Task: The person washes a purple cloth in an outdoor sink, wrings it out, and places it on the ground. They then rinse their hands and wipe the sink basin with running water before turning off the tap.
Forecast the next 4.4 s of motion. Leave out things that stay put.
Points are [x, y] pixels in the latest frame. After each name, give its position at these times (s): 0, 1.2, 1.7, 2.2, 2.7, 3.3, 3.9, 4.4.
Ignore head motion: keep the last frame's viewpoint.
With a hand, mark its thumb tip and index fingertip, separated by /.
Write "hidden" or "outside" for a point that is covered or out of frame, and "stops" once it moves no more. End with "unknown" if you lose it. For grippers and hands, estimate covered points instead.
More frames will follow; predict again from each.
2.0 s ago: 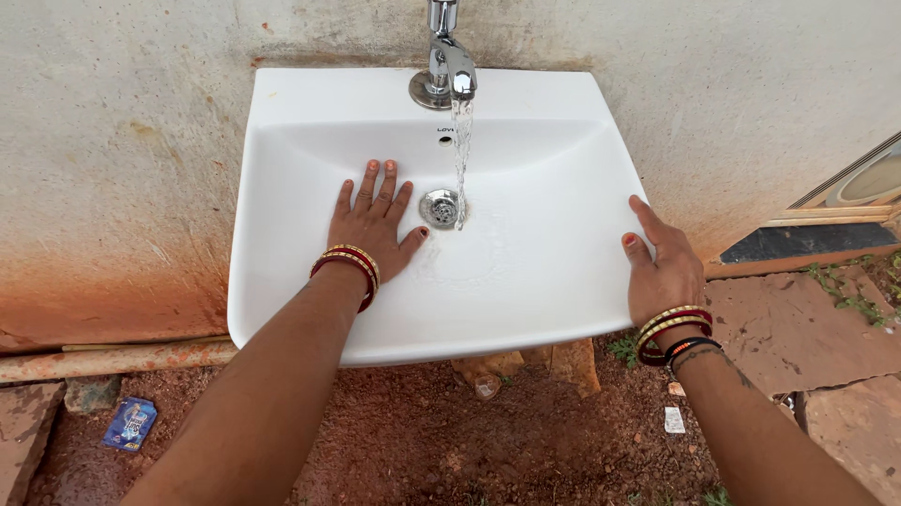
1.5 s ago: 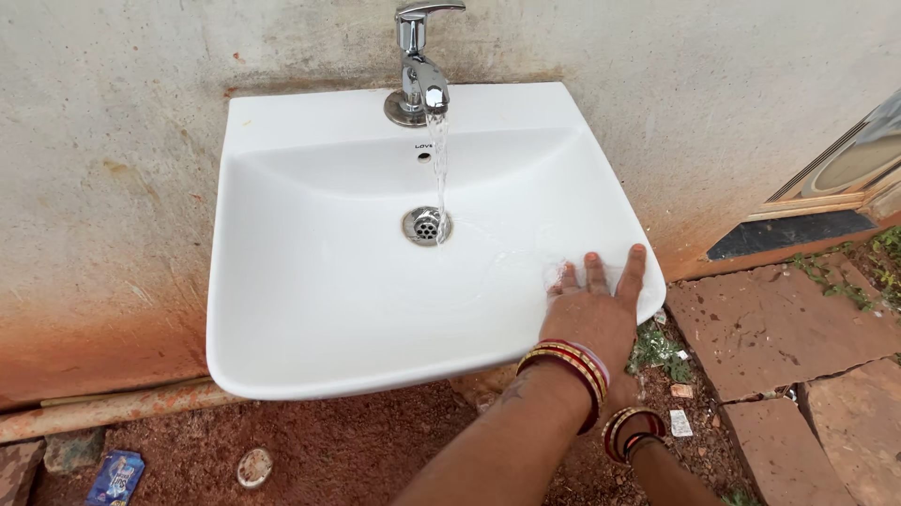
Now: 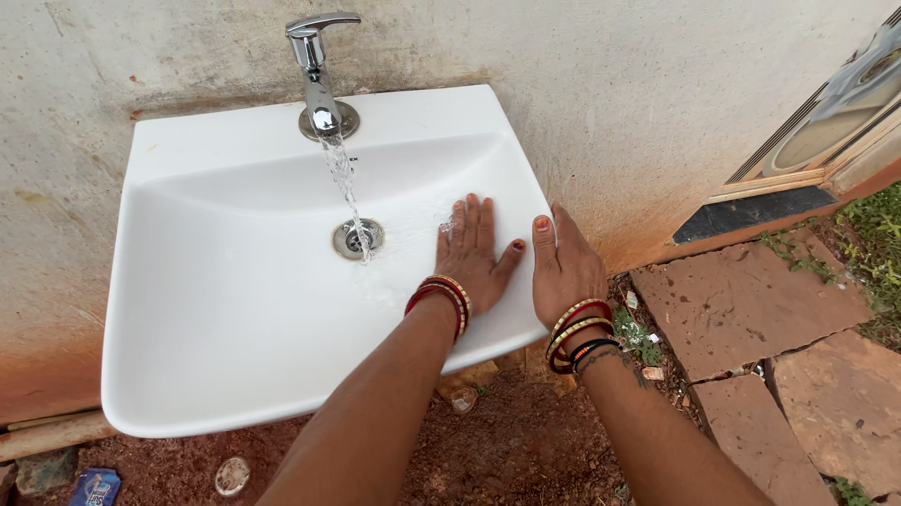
left hand: [521, 242]/[487, 196] [369, 344]/[364, 311] [245, 383]/[251, 362] [180, 287]/[123, 232] [171, 276]/[123, 229] [179, 269]/[117, 210] [175, 258]/[125, 201] [356, 291]/[333, 237]
right hand: [541, 217]/[564, 208] [505, 258]/[510, 202] [452, 311]/[490, 242] [407, 266]/[475, 229] [246, 233]/[306, 201] [374, 245]/[420, 202] [285, 283]/[276, 233] [410, 236]/[444, 190]

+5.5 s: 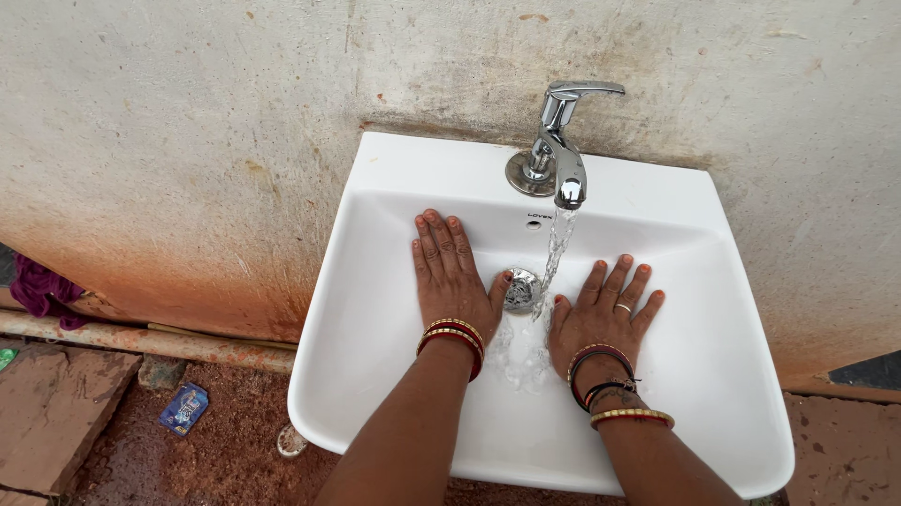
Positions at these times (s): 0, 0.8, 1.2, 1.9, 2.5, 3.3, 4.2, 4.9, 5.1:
left hand: [504, 272]/[451, 218] [511, 278]/[534, 267] [503, 263]/[532, 251] [494, 209]/[500, 205] [540, 267]/[559, 269] [489, 243]/[501, 239] [623, 178]/[630, 163] [511, 246]/[527, 248] [517, 253]/[537, 253]
right hand: [562, 301]/[606, 262] [585, 275]/[547, 258] [610, 268]/[571, 237] [626, 182]/[575, 189] [588, 277]/[557, 262] [554, 255]/[517, 240] [670, 168]/[660, 185] [556, 251]/[537, 242] [546, 253]/[528, 251]

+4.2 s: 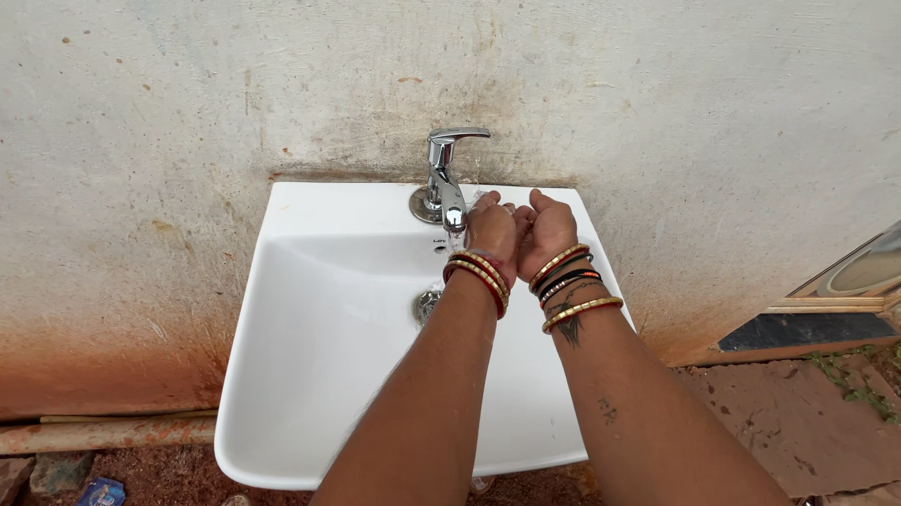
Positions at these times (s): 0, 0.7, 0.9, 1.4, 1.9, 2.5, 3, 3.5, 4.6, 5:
left hand: [498, 209]/[503, 195] [418, 277]/[431, 277] [424, 283]/[441, 280] [530, 278]/[545, 274] [420, 289]/[431, 286] [520, 349]/[532, 374] [447, 300]/[460, 310] [416, 299]/[434, 299] [576, 301]/[560, 304] [576, 301]/[561, 305]
right hand: [535, 196]/[528, 211] [455, 276]/[436, 271] [447, 279]/[431, 280] [546, 276]/[526, 273] [459, 285]/[441, 284] [587, 363]/[582, 377] [591, 336]/[579, 307] [605, 340]/[587, 318] [609, 324]/[622, 305] [608, 324]/[622, 304]

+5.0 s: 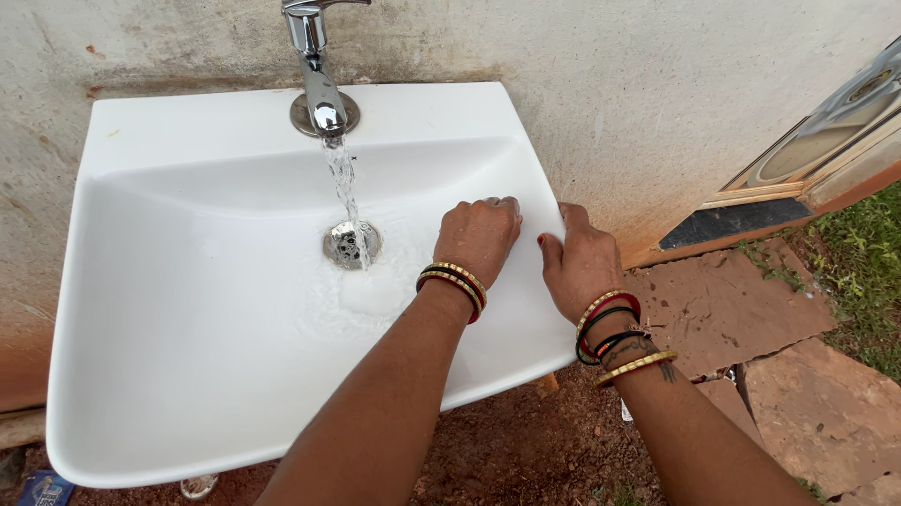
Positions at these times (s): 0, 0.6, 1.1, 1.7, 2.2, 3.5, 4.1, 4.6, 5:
left hand: [511, 220]/[495, 226] [342, 236]/[350, 198] [535, 340]/[524, 268] [180, 412]/[164, 345] [199, 397]/[185, 327] [139, 265]/[89, 216] outside/[49, 221] [26, 277]/[7, 201] [242, 270]/[198, 211]
right hand: [547, 241]/[563, 217] [547, 237]/[565, 222] [531, 232]/[559, 221] [478, 289]/[497, 230] [245, 352]/[265, 292] [319, 234]/[373, 195] [73, 278]/[124, 218] [413, 273]/[417, 216] [556, 243]/[575, 205]

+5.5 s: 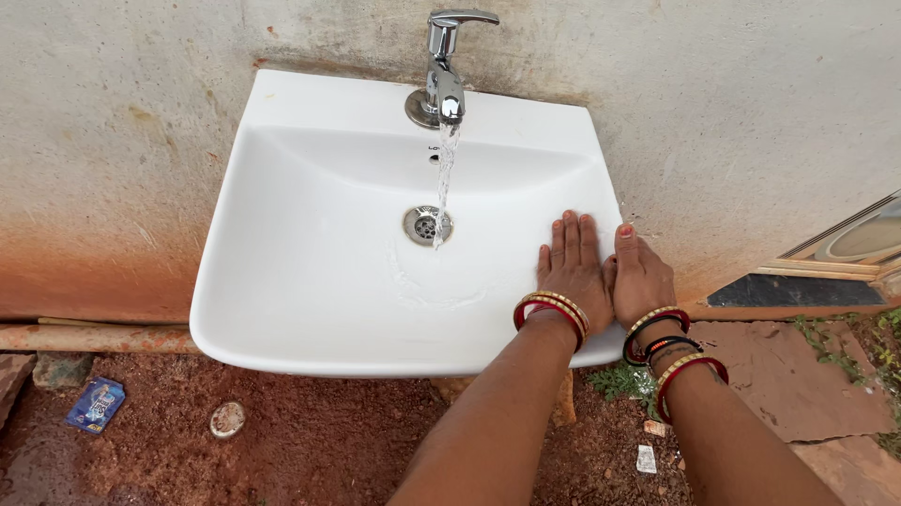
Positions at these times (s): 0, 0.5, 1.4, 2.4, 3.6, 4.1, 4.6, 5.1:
left hand: [612, 259]/[583, 213] [332, 345]/[356, 308] [392, 255]/[396, 209] [302, 377]/[345, 313] [350, 192]/[362, 186] [406, 228]/[428, 238] [420, 335]/[433, 330] [374, 366]/[407, 337]
right hand: [614, 228]/[609, 247] [593, 281]/[639, 258] [637, 255]/[624, 284] [500, 325]/[497, 331] [544, 202]/[535, 198] [436, 224]/[424, 226] [433, 317]/[425, 311] [491, 375]/[464, 327]

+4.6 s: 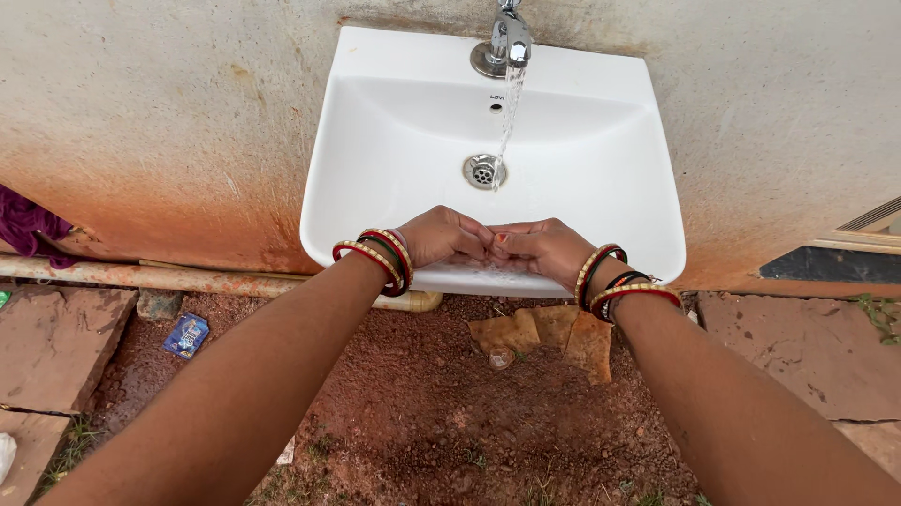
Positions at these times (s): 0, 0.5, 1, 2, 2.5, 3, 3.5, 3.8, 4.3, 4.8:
left hand: [483, 258]/[493, 255] [443, 279]/[472, 256] [387, 185]/[384, 173] [494, 220]/[511, 238] [390, 284]/[416, 258] [427, 221]/[423, 214] [447, 154]/[459, 148] [465, 140]/[478, 135] [470, 78]/[484, 72] [465, 74]/[481, 67]
right hand: [495, 242]/[486, 240] [544, 297]/[521, 254] [591, 187]/[593, 191] [501, 203]/[492, 221] [478, 288]/[460, 255] [497, 215]/[507, 228] [540, 162]/[516, 155] [538, 131]/[511, 118] [539, 56]/[512, 53] [537, 65]/[515, 61]

